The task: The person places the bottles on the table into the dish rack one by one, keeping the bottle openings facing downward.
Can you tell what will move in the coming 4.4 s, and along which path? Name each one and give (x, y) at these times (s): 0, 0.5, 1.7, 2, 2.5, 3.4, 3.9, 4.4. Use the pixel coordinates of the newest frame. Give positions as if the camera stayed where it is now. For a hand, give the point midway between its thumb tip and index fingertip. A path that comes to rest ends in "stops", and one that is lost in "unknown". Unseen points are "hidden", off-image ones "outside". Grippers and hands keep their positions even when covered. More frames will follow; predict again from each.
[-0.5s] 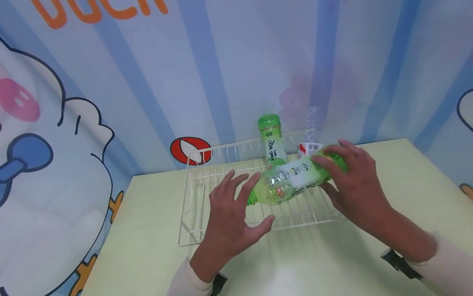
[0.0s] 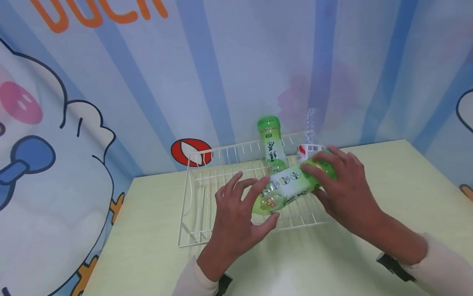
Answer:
green tea plastic bottle: (290, 186) (285, 190) (285, 183) (284, 182) (283, 181) (288, 174) (291, 165) hidden
left hand: (269, 193) (269, 197) (264, 195) (263, 194) (258, 197) (206, 199) (194, 203) unknown
right hand: (303, 178) (297, 182) (289, 172) (288, 171) (288, 171) (294, 163) (296, 155) unknown

